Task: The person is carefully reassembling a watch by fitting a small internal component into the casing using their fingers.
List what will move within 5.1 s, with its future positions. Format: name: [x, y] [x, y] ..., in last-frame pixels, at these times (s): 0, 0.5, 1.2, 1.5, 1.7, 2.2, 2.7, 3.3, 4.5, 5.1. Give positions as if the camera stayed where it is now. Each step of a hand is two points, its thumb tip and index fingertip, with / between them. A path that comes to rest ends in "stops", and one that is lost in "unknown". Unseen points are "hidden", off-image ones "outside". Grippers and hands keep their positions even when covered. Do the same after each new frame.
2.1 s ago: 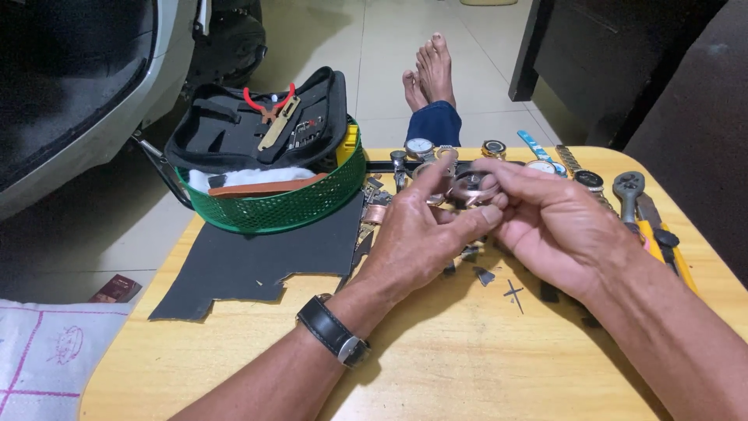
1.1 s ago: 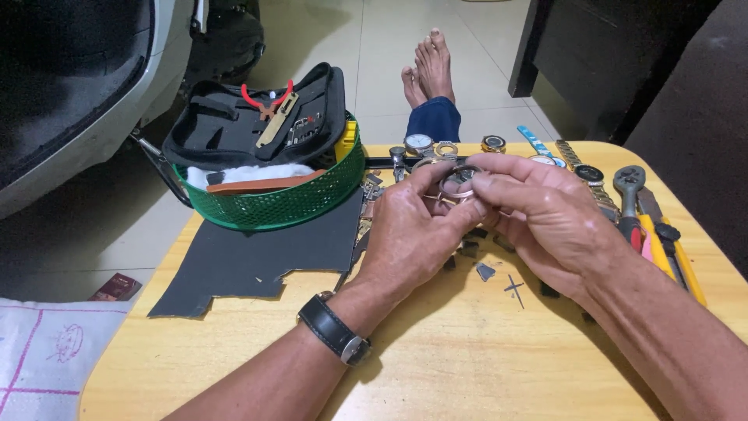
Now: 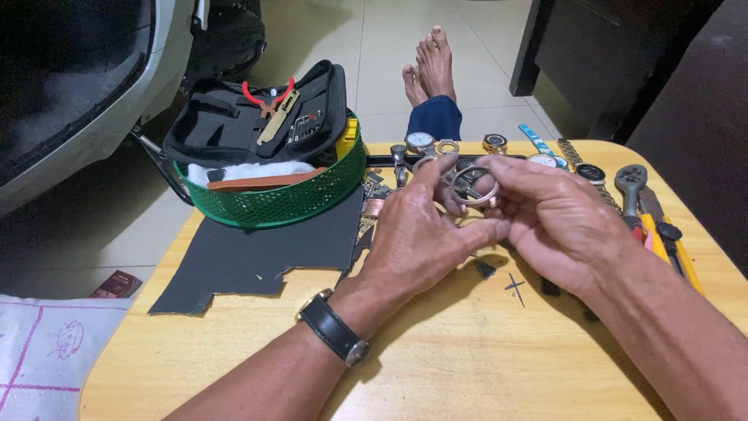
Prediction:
left hand: [500, 231]/[455, 153] [487, 213]/[462, 170] [485, 212]/[466, 169] [494, 211]/[475, 177] [486, 205]/[489, 187] [482, 207]/[467, 177] [485, 211]/[478, 171] [487, 210]/[459, 174] [490, 216]/[473, 169] [490, 223]/[476, 166]
right hand: [505, 163]/[482, 154] [496, 168]/[474, 158] [499, 171]/[479, 157] [506, 157]/[481, 153] [500, 169]/[476, 151] [489, 176]/[474, 149] [498, 172]/[480, 157] [496, 177]/[476, 163] [490, 180]/[468, 164] [492, 169]/[478, 166]

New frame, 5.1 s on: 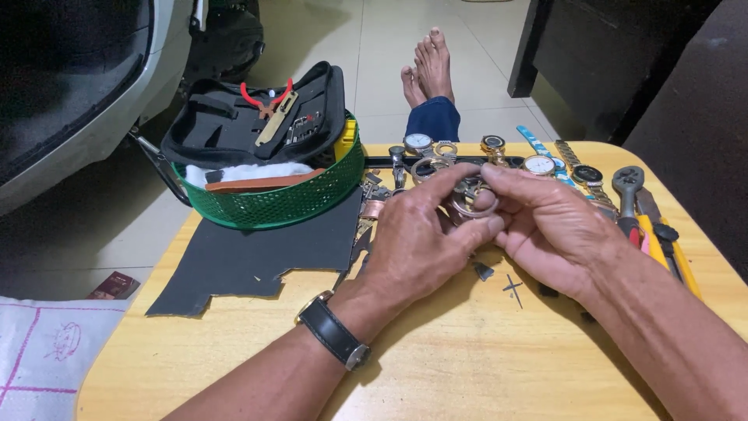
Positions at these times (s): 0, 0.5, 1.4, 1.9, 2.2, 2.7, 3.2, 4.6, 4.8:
rose-gold metal watch case ring: [475, 196] [457, 191] [461, 194] [476, 207] [461, 195] [476, 209] [464, 197] [464, 189] [474, 192]
left hand: [490, 223]/[476, 166] [482, 209]/[448, 178] [482, 206]/[462, 178] [491, 229]/[485, 186] [485, 217]/[452, 175] [496, 228]/[480, 194] [505, 232]/[461, 203] [478, 208]/[464, 167] [485, 213]/[476, 167]
right hand: [493, 170]/[478, 167] [481, 185]/[463, 163] [487, 183]/[467, 168] [490, 177]/[482, 181] [487, 186]/[470, 172] [491, 175]/[482, 175] [489, 176]/[473, 174] [493, 181]/[482, 169] [499, 169]/[489, 172]

